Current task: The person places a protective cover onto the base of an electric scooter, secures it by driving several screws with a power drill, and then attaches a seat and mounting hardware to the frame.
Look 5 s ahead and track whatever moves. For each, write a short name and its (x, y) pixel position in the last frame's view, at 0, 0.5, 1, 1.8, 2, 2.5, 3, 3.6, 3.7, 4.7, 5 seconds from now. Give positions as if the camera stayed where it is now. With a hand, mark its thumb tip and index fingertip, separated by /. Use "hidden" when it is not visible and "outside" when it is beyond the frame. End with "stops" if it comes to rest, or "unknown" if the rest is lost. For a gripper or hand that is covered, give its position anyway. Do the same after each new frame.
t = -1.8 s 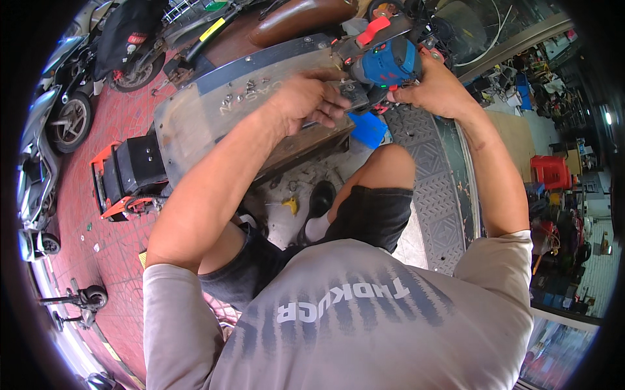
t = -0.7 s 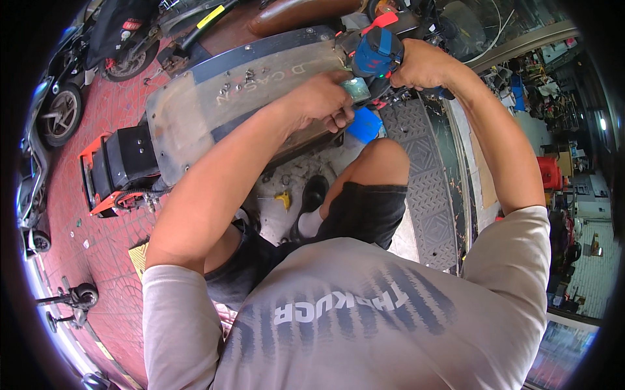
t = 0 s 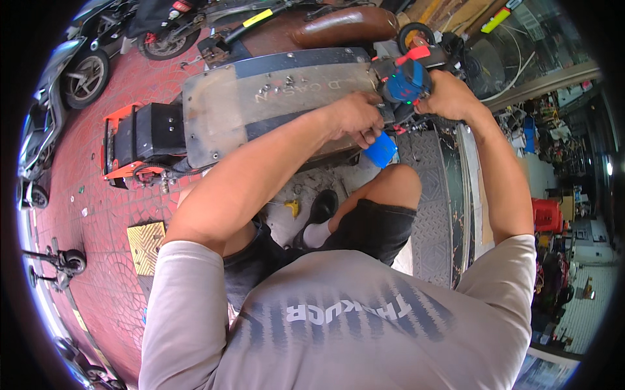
blue cordless drill: (406, 83) (425, 74) (404, 114) (410, 111) (419, 95) (418, 95) (419, 58) (370, 20) (370, 22) (363, 25) (365, 27)
small silver screw: hidden hidden hidden hidden (349, 80) (353, 82) (352, 75) (349, 47) stops
left hand: (381, 124)/(376, 102) (386, 120)/(389, 94) (246, 63)/(249, 59) (299, 58)/(302, 58) (335, 75)/(343, 75) (342, 89)/(354, 83) (340, 77)/(350, 74) (339, 61)/(343, 46) (339, 62)/(343, 47) (308, 55)/(311, 50) (288, 59)/(295, 59)
right hand: (421, 108)/(422, 86) (429, 106)/(432, 91) (396, 140)/(397, 127) (392, 134)/(397, 126) (396, 122)/(400, 112) (396, 122)/(400, 110) (410, 99)/(409, 83) (391, 43)/(389, 32) (391, 44)/(389, 33) (385, 46)/(382, 42) (386, 47)/(381, 38)

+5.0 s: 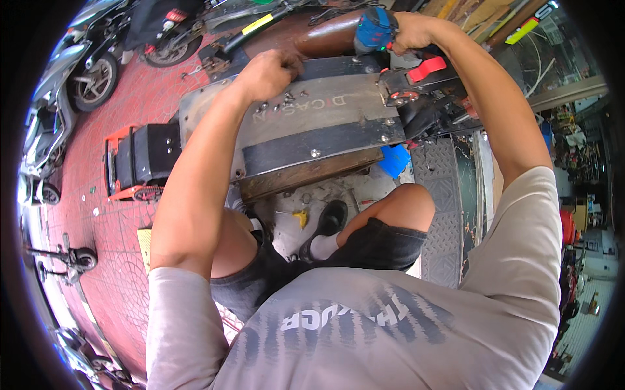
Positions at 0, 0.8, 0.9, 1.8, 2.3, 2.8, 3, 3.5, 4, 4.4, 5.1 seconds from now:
blue cordless drill: (375, 31) (379, 31) (380, 31) (375, 30) (357, 7) outside (340, 1) (341, 6) (358, 1) (390, 29) (396, 40)
small silver screw: hidden hidden hidden hidden (287, 42) (274, 33) (278, 31) (275, 31) (314, 35) (363, 60) hidden
left hand: (290, 70)/(298, 68) (263, 85)/(272, 85) (254, 93)/(264, 90) (279, 59)/(274, 66) (282, 40)/(287, 44) (267, 33)/(277, 33) (269, 30)/(279, 32) (268, 29)/(276, 31) (310, 36)/(317, 39) (355, 68)/(363, 57) (360, 78)/(370, 65)
right hand: (399, 54)/(393, 43) (400, 54)/(395, 44) (402, 56)/(397, 46) (397, 51)/(391, 36) (370, 36)/(364, 15) (345, 35)/(339, 15) (345, 37)/(344, 17) (340, 37)/(340, 21) (377, 28)/(366, 5) (412, 55)/(405, 37) (418, 62)/(411, 46)

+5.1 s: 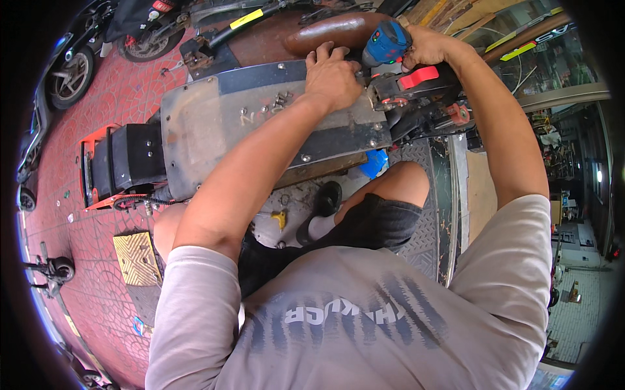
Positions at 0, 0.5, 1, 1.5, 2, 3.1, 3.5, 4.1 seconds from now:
blue cordless drill: (387, 45) (387, 46) (386, 46) (383, 41) (426, 36) (409, 108) stops
left hand: (348, 81)/(358, 68) (348, 81)/(356, 67) (348, 81)/(356, 67) (359, 76)/(360, 66) (369, 49)/(377, 33) (362, 132)/(375, 113) stops
right hand: (407, 68)/(401, 51) (407, 65)/(402, 55) (406, 64)/(398, 51) (408, 55)/(394, 34) (443, 83)/(444, 50) (420, 139)/(422, 118) (424, 138)/(414, 120) (423, 135)/(413, 117)

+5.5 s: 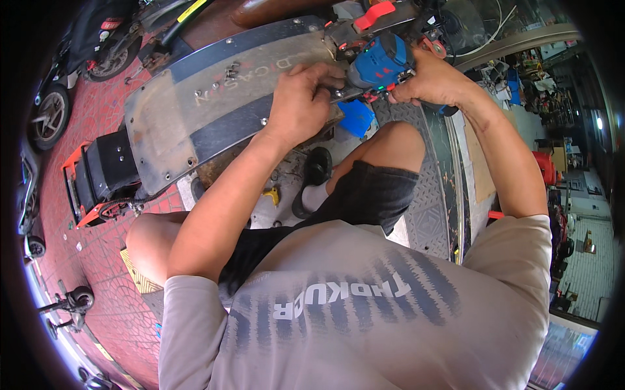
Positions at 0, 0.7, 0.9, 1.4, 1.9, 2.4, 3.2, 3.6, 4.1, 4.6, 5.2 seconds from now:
blue cordless drill: (381, 64) (377, 61) (377, 63) (389, 73) (381, 66) (358, 54) (307, 88) (305, 80) (302, 83) (301, 85) (292, 76)
left hand: (318, 92)/(337, 75) (250, 48)/(256, 32) (171, 47)/(169, 40) (176, 65)/(171, 58) (176, 64)/(172, 57) (180, 63)/(174, 57) (177, 61)/(170, 65) (174, 65)/(172, 68) (182, 63)/(178, 55) (180, 66)/(180, 58) (262, 119)/(270, 96)
right hand: (390, 96)/(393, 85) (392, 98)/(381, 76) (394, 105)/(379, 77) (403, 100)/(395, 86) (398, 95)/(386, 71) (372, 101)/(354, 67) (342, 89)/(318, 62) (327, 100)/(317, 78) (329, 103)/(320, 84) (332, 106)/(323, 83) (323, 100)/(307, 70)

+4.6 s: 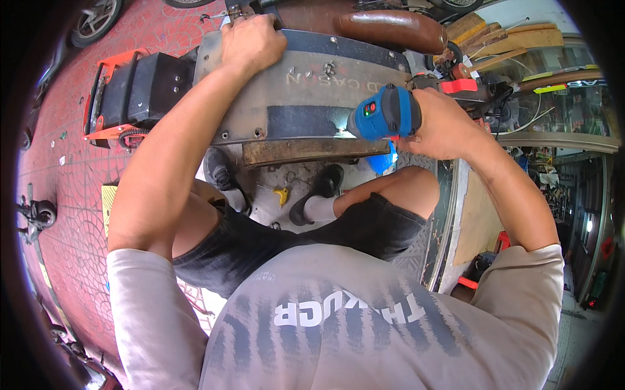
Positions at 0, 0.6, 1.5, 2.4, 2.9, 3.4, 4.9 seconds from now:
blue cordless drill: (384, 114) (384, 104) (374, 20) (373, 16) (373, 15) (371, 17) (507, 180)
left hand: (272, 34)/(272, 26) (337, 126)/(353, 110) (250, 47)/(252, 33) (262, 30)/(254, 23) (272, 64)/(270, 57) (235, 34)/(232, 31) (237, 43)/(234, 37)
right hand: (403, 144)/(401, 121) (402, 137)/(398, 105) (372, 52)/(376, 45) (385, 47)/(381, 35) (383, 49)/(380, 32) (384, 49)/(378, 37) (488, 174)/(485, 161)

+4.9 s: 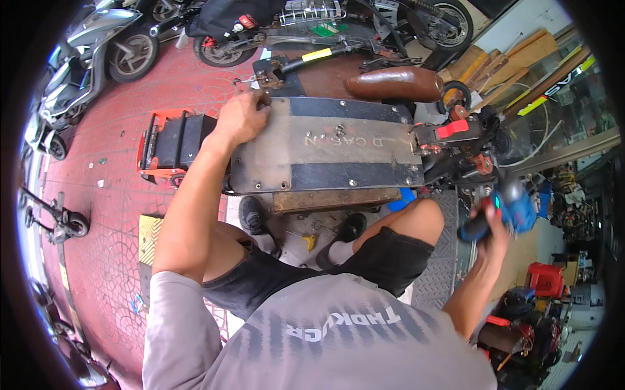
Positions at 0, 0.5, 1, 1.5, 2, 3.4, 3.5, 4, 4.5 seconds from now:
brown seat with black post and mounting plate: (339, 50) (339, 50) (338, 51) (340, 51) (342, 20) (360, 125) (360, 124) (362, 125) (352, 126)
left hand: (266, 109)/(263, 102) (248, 89)/(246, 93) (266, 84)/(252, 73) (270, 81)/(255, 72) (253, 56)/(253, 50) (247, 149)/(239, 117) (244, 148)/(239, 118) (242, 145)/(237, 118) (242, 143)/(237, 119)
right hand: (488, 205)/(487, 194) (386, 275)/(381, 275) (468, 212)/(474, 215) (407, 94)/(401, 68) (447, 57)/(430, 17) (463, 223)/(459, 182) (463, 220)/(462, 183) (456, 183)/(474, 181) (321, 180)/(324, 163)

